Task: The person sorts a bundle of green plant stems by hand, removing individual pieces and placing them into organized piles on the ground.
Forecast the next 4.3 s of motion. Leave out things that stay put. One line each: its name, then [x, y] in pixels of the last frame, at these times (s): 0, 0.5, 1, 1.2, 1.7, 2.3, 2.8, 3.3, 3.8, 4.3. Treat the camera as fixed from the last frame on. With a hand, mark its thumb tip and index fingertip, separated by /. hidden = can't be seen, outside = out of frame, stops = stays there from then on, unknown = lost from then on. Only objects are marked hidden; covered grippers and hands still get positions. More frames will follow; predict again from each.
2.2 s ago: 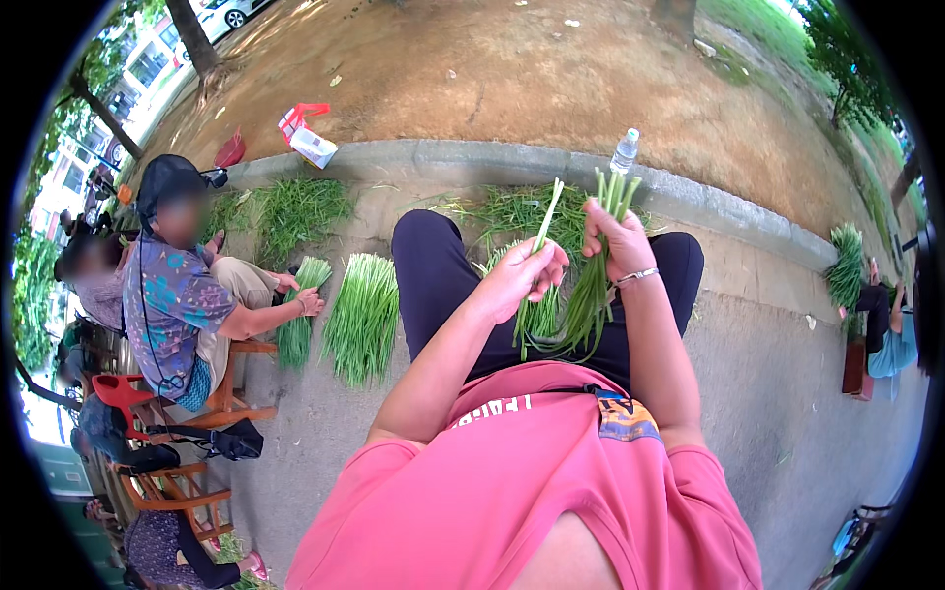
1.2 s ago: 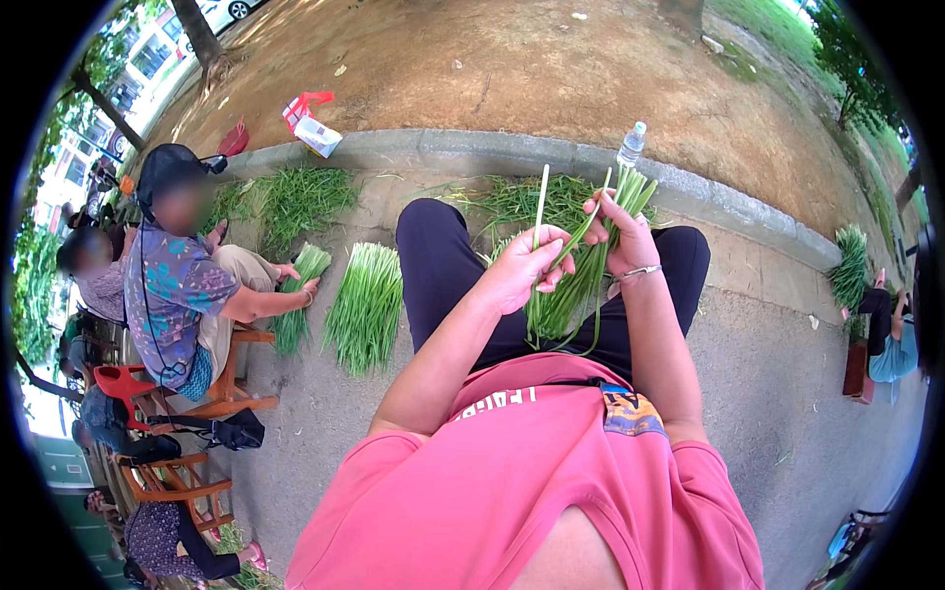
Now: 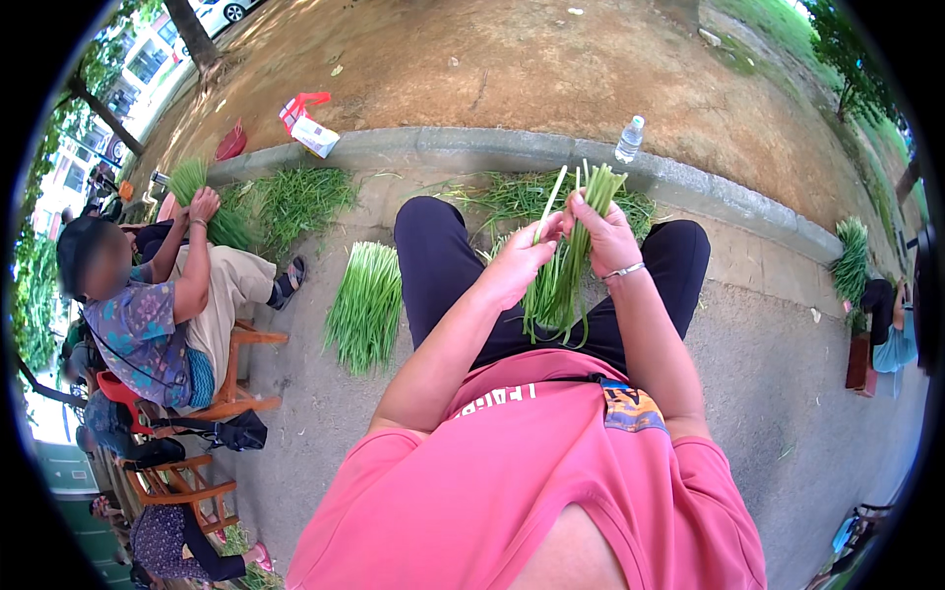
bunch of green chive stems: [576, 248] [563, 251] [581, 242] [566, 230] [546, 227] [528, 220] [514, 223] [506, 222] [508, 226] [518, 239]
left hand: [554, 245]/[567, 218] [558, 261]/[565, 217] [553, 219]/[539, 181] [568, 223]/[571, 175] [555, 211]/[570, 183] [528, 170]/[554, 165] [504, 184]/[518, 155] [468, 177]/[485, 169] [476, 183]/[495, 177] [495, 195]/[516, 194]
right hand: [578, 198]/[573, 200] [564, 200]/[553, 200] [589, 178]/[581, 181] [564, 170]/[558, 174] [500, 185]/[514, 165] [529, 152]/[534, 138] [520, 263]/[520, 251] [531, 266]/[537, 223] [547, 238]/[551, 234] [547, 253]/[553, 251]

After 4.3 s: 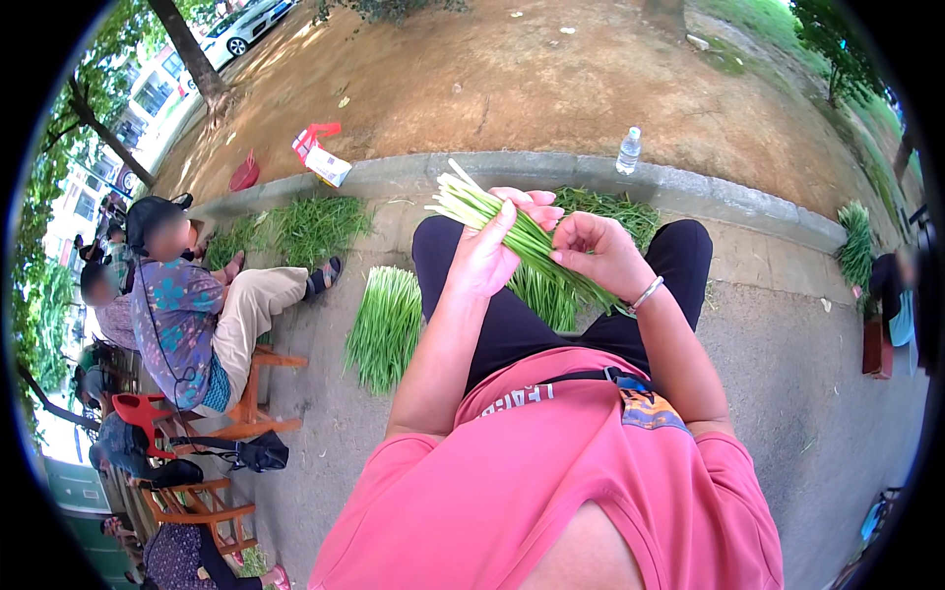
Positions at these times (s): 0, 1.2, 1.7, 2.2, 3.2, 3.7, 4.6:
bunch of green chive stems: [529, 240] [525, 242] [526, 252] [533, 251] [533, 257] [535, 261] [515, 254]
left hand: [506, 202]/[524, 199] [507, 202]/[523, 207] [503, 205]/[519, 210] [505, 210]/[523, 210] [518, 213]/[534, 212] [529, 222]/[543, 224] [475, 210]/[486, 208]
right hand: [556, 253]/[561, 250] [562, 240]/[566, 242] [586, 240]/[583, 238] [549, 240]/[551, 236] [548, 247]/[544, 248] [558, 238]/[546, 241] [626, 192]/[627, 187]

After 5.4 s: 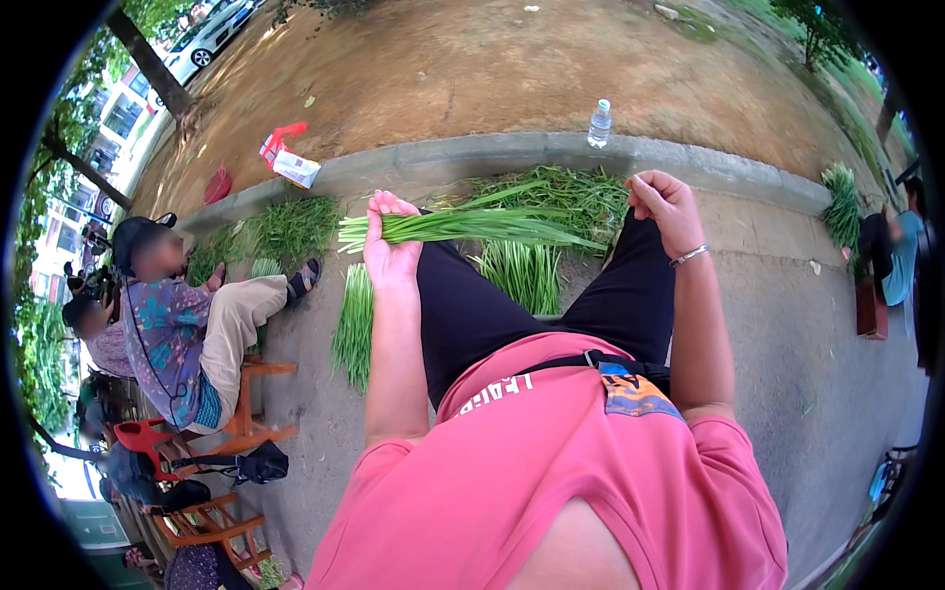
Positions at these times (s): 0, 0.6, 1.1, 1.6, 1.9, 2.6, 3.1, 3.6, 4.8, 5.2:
left hand: [368, 210]/[369, 202] [374, 210]/[376, 204] [380, 210]/[382, 204] [395, 204]/[398, 195] [372, 212]/[373, 208] [375, 222]/[377, 218] [378, 224]/[382, 219] [393, 220]/[395, 216] [396, 221]/[400, 218] unknown
right hand: [635, 180]/[628, 187] [587, 243]/[581, 233] [554, 249]/[557, 246] [567, 243]/[576, 259] [600, 206]/[588, 216] [618, 185]/[615, 198] [567, 226]/[564, 224] [580, 228]/[583, 225] [544, 237]/[540, 228] [524, 229]/[526, 221]

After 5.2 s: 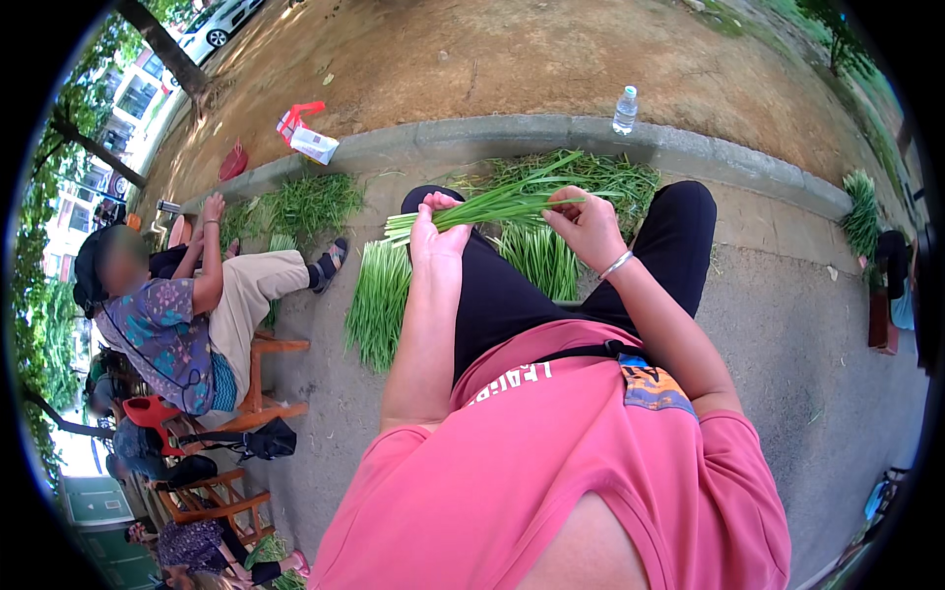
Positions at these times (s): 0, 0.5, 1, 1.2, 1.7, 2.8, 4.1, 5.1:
bunch of green chive stems: [495, 205] [500, 206] [509, 212] [515, 209] [489, 205] [493, 214] [488, 202] [472, 185]
right hand: [549, 212]/[552, 204] [544, 229]/[538, 231] [540, 237]/[542, 247] [545, 223]/[545, 234] [615, 166]/[609, 157] [544, 232]/[543, 236] [599, 191]/[591, 196] [568, 192]/[565, 196]

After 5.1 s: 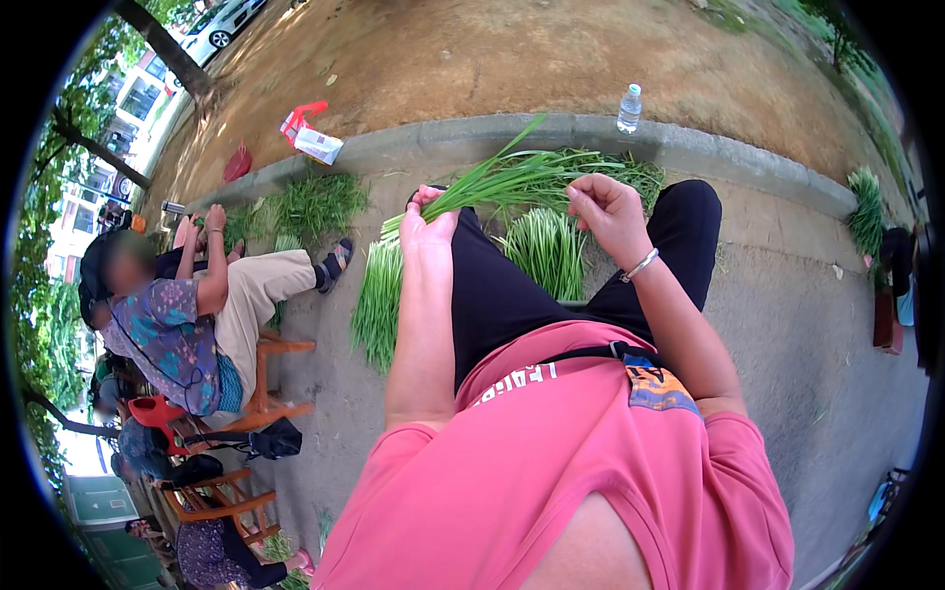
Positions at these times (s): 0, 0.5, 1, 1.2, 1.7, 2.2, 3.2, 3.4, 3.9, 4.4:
bunch of green chive stems: [475, 186] [482, 189] [496, 192] [501, 196] [487, 187] [492, 187] [500, 195] [483, 188] [479, 191] [487, 193]
left hand: [417, 196]/[414, 193] [416, 199]/[420, 193] [421, 197]/[426, 194] [428, 196]/[434, 195] [418, 190]/[418, 191] [423, 186]/[424, 189] [424, 188]/[430, 189] [411, 187]/[414, 189] [407, 194]/[411, 196] [404, 197]/[410, 196]
right hand: [571, 192]/[569, 197] [540, 234]/[538, 222] [533, 223]/[534, 226] [541, 229]/[543, 230] [608, 189]/[610, 166] [541, 237]/[542, 225] [539, 251]/[540, 250] [565, 257]/[563, 257] [615, 211]/[613, 199] [624, 215]/[612, 206]

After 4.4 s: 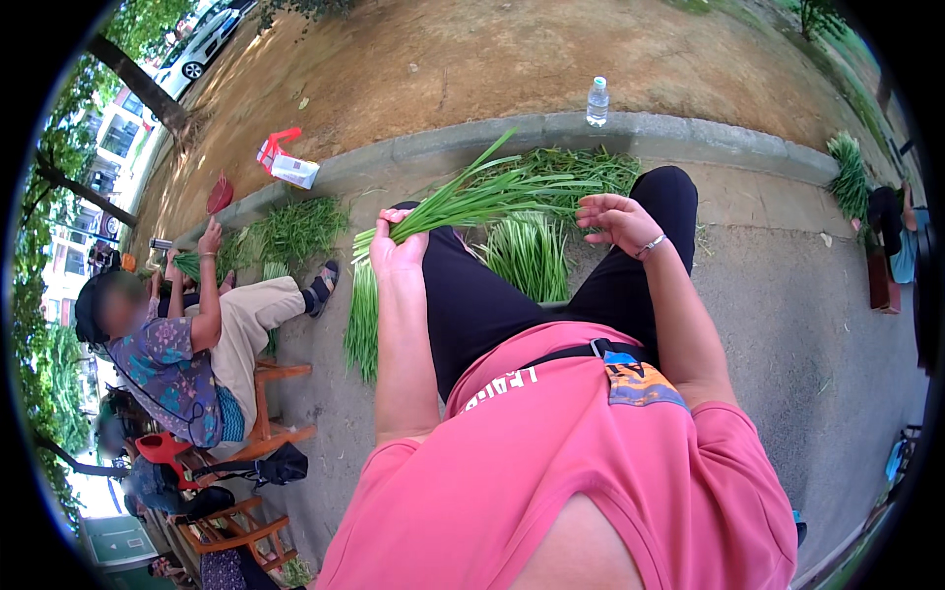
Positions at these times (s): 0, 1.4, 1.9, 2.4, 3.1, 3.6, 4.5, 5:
bunch of green chive stems: [458, 204] [460, 221] [464, 224] [471, 213] [486, 224] [488, 228] [492, 230] [502, 209]
left hand: [378, 217]/[382, 215] [376, 198]/[380, 196] [419, 184]/[428, 176] [431, 192]/[437, 158] [454, 199]/[445, 175] [466, 221]/[448, 183] [463, 198]/[456, 183] [443, 187]/[460, 172]
right hand: [596, 211]/[583, 203] [612, 142]/[606, 139] [475, 257]/[479, 238] [476, 236]/[480, 223] [514, 237]/[499, 238] [522, 233]/[499, 237] [490, 245]/[492, 255] [503, 214]/[507, 205]

